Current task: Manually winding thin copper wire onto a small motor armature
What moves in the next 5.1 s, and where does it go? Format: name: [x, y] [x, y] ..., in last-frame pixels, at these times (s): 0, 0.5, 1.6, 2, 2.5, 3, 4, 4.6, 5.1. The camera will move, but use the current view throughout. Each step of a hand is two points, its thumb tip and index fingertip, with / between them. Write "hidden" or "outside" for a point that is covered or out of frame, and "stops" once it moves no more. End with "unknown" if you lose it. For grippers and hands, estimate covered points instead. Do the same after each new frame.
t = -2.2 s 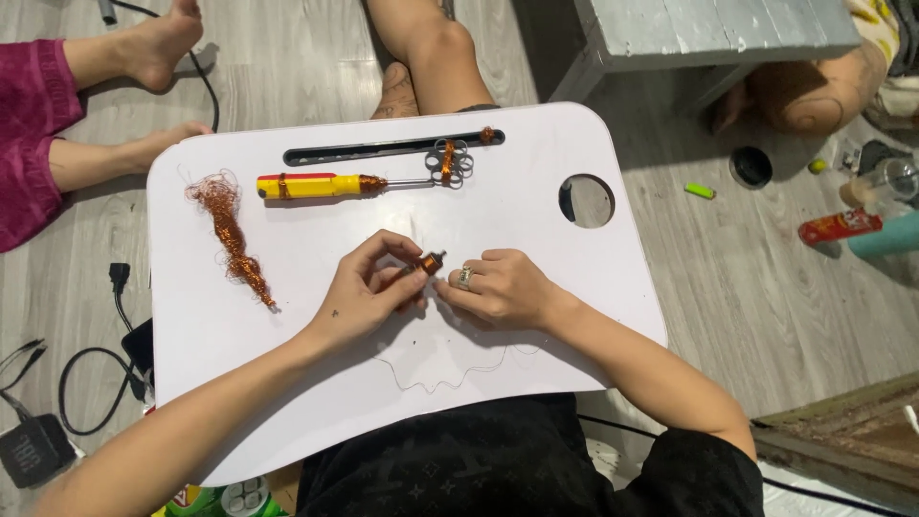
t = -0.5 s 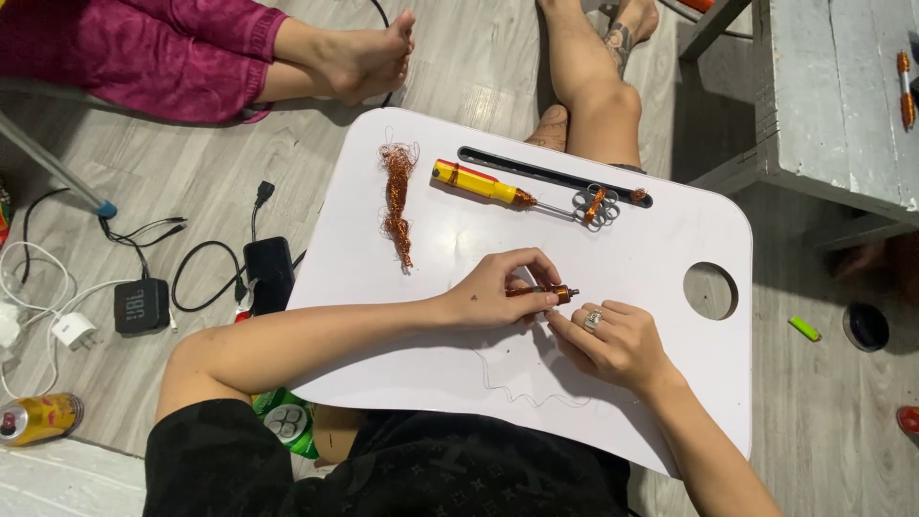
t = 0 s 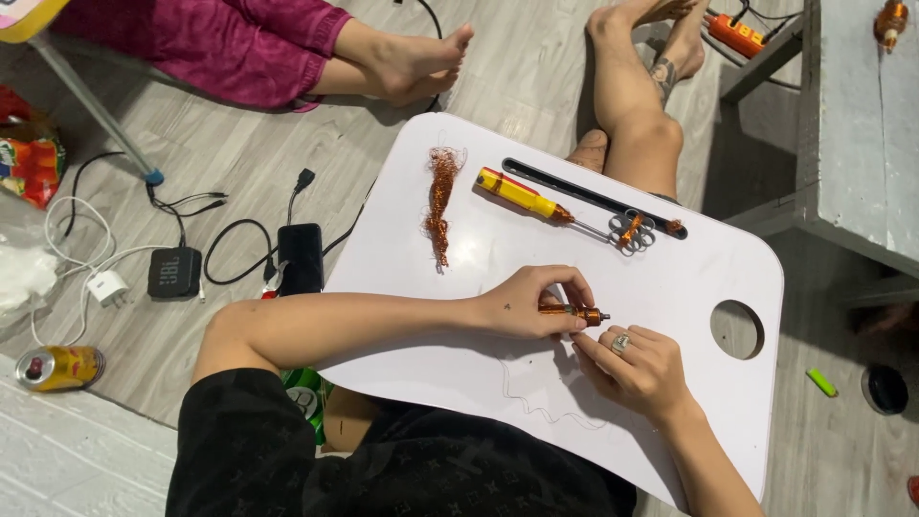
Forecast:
copper-wound motor armature: [569, 312] [569, 311] [570, 313] [569, 314] [571, 315] [568, 313] [569, 312] [569, 304] [563, 329]
left hand: [582, 323]/[588, 304] [579, 322]/[587, 305] [577, 326]/[588, 309] [575, 325]/[585, 308] [576, 327]/[584, 309] [577, 326]/[583, 303] [582, 318]/[583, 299] [577, 313]/[576, 296] [573, 350]/[578, 319]

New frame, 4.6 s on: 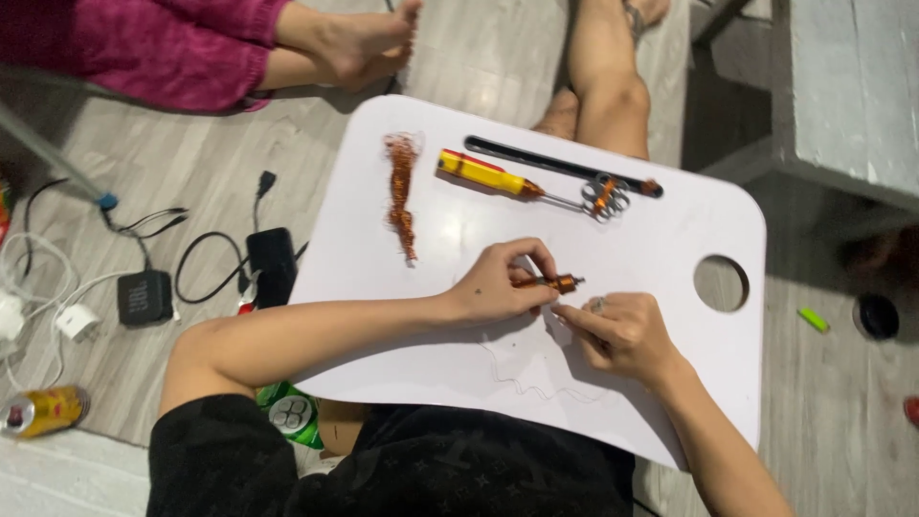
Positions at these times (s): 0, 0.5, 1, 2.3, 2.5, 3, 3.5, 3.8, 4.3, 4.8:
copper-wound motor armature: [543, 284] [539, 311] [541, 317] [543, 290] [545, 285] [559, 317] [551, 309] [558, 309] [547, 278] [552, 310]
thin copper wire strand: [534, 391] [539, 391] [547, 380] [547, 384] [548, 378] [546, 365] [544, 361] [549, 359] [549, 356] [541, 344]
left hand: [551, 293]/[550, 276] [551, 331]/[553, 299] [555, 329]/[558, 306] [554, 306]/[556, 281] [559, 299]/[560, 275] [563, 330]/[576, 302] [558, 318]/[570, 297] [558, 317]/[574, 298] [561, 293]/[571, 267] [557, 331]/[575, 316]
right hand: [570, 309]/[567, 315] [575, 317]/[570, 324] [577, 300]/[589, 306] [579, 316]/[570, 315] [582, 306]/[572, 304] [581, 303]/[589, 306] [577, 301]/[595, 313] [576, 321]/[582, 325] [589, 305]/[574, 304] [591, 288]/[586, 287]

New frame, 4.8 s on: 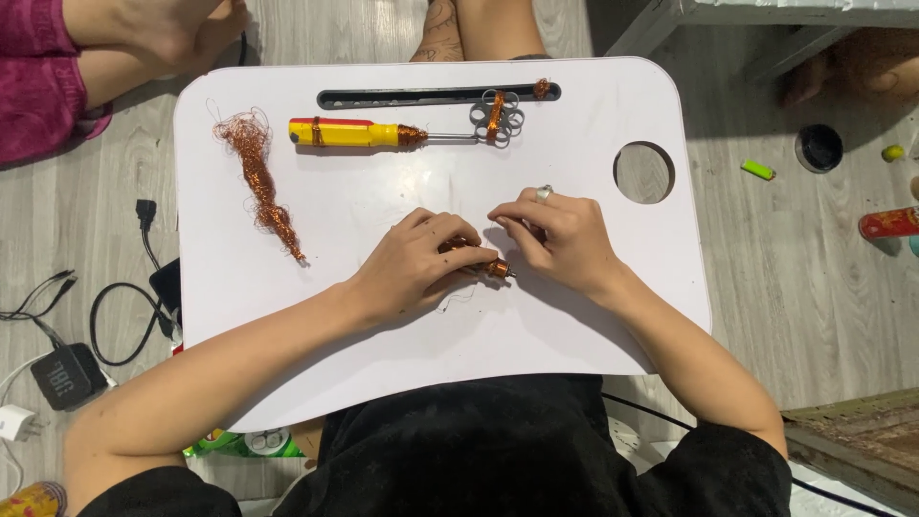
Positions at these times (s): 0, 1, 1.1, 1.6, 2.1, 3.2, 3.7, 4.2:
copper-wound motor armature: [467, 256] [464, 248] [464, 250] [464, 253] [440, 215] [448, 229] [455, 261] [457, 259]
thin copper wire strand: [467, 294] [474, 305] [477, 289] [487, 275] [479, 226] [490, 251] [487, 240] [498, 243]
left hand: [479, 276]/[492, 254] [476, 259]/[484, 231] [481, 262]/[485, 232] [484, 265]/[484, 226] [459, 219]/[467, 186] [471, 244]/[473, 211] [482, 278]/[479, 213] [489, 270]/[493, 239]
right hand: [501, 218]/[496, 219] [500, 231]/[493, 229] [502, 223]/[495, 222] [504, 229]/[499, 230] [498, 233]/[488, 229] [505, 225]/[489, 228] [497, 226]/[501, 227] [506, 232]/[512, 235]

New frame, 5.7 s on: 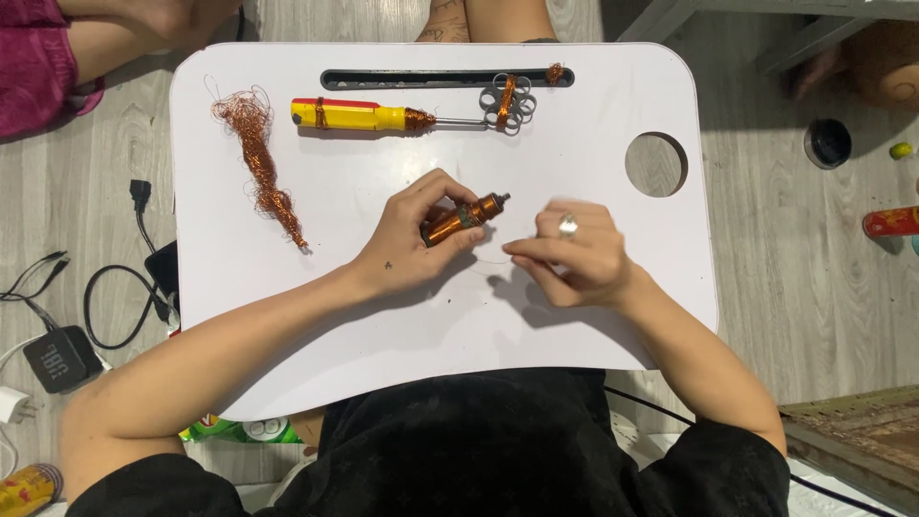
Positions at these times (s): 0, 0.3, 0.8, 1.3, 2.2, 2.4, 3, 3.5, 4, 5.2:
copper-wound motor armature: [452, 221] [445, 205] [460, 250] [460, 253] [459, 247] [455, 233] [453, 209] [461, 243] [461, 275] [442, 220]
thin copper wire strand: [492, 261] [479, 241] [509, 212] [508, 228] [508, 232] [494, 244] [479, 228] [499, 221] [496, 237] [473, 238]
left hand: [483, 234]/[477, 209] [462, 209]/[466, 190] [486, 271]/[496, 240] [485, 276]/[496, 234] [487, 261]/[491, 234] [483, 247]/[489, 229] [464, 210]/[467, 196] [475, 249]/[486, 212] [484, 291]/[495, 262] [463, 219]/[484, 210]
right hand: [515, 248]/[510, 254] [504, 229]/[499, 234] [498, 218]/[527, 231] [500, 220]/[544, 234] [517, 231]/[506, 239] [516, 242]/[504, 245] [502, 225]/[489, 230] [498, 221]/[519, 231] [491, 253]/[518, 255] [500, 260]/[479, 233]

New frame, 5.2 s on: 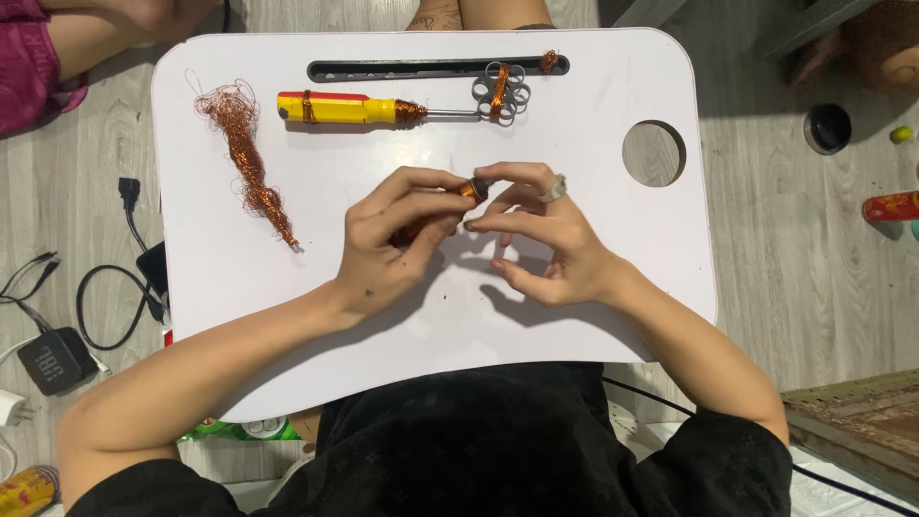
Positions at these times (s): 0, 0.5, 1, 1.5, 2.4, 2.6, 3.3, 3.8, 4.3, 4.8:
copper-wound motor armature: [431, 213] [412, 195] [377, 166] [351, 147] [301, 118] [296, 117] [320, 137] [327, 145] [329, 143] [322, 153]
thin copper wire strand: [464, 230] [438, 230] [422, 251] [422, 253] [413, 263] [410, 258] [448, 203] [441, 211] [433, 262] [416, 276]
left hand: [453, 210]/[474, 201] [398, 157]/[424, 121] [350, 135]/[347, 94] [322, 114]/[318, 83] [257, 85]/[254, 50] [250, 82]/[251, 49] [285, 93]/[290, 54] [297, 104]/[313, 51] [291, 116]/[294, 80] [284, 108]/[306, 64]
right hand: [493, 253]/[470, 225] [469, 281]/[467, 276] [461, 313]/[441, 299] [488, 341]/[466, 335] [500, 353]/[468, 356] [493, 336]/[468, 346] [500, 239]/[485, 241] [512, 228]/[506, 226] [482, 317]/[484, 325] [478, 280]/[467, 215]

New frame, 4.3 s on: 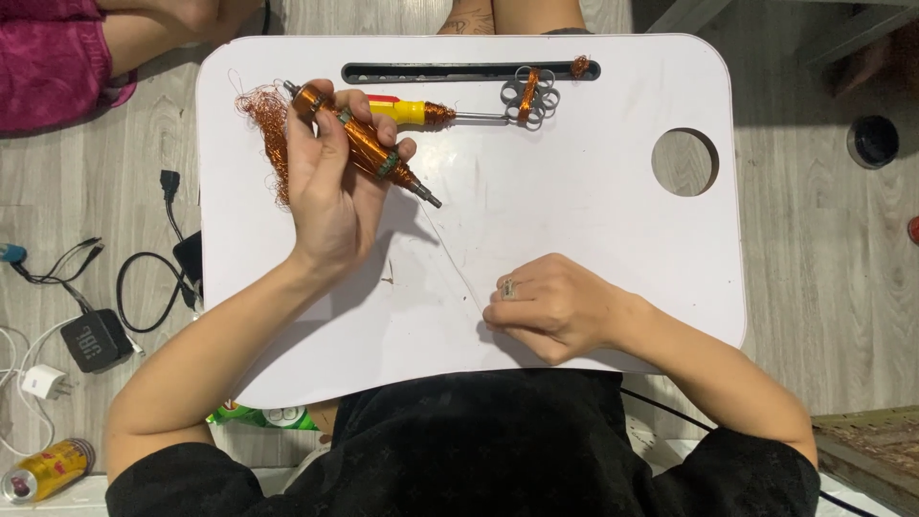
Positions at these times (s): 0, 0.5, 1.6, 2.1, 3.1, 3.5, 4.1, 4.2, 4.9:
copper-wound motor armature: [362, 144] [354, 153] [443, 221] [440, 212] [402, 170] [389, 154] [364, 136] [354, 129] [401, 169]
thin copper wire strand: [457, 261] [439, 275] [481, 257] [471, 248] [467, 234] [471, 239] [507, 197] [508, 197] [531, 161]
left hand: [327, 117]/[331, 84] [321, 110]/[344, 68] [436, 190]/[466, 160] [423, 174]/[455, 152] [376, 136]/[392, 108] [379, 127]/[378, 91] [336, 104]/[336, 69] [321, 98]/[321, 63] [415, 142]/[416, 104]
right hand: [503, 318]/[505, 326] [500, 281]/[491, 216] [496, 262]/[471, 269] [493, 242]/[465, 257] [510, 254]/[487, 250] [522, 289]/[487, 293] [609, 213]/[585, 206] [607, 216]/[584, 213] [642, 194]/[637, 143]

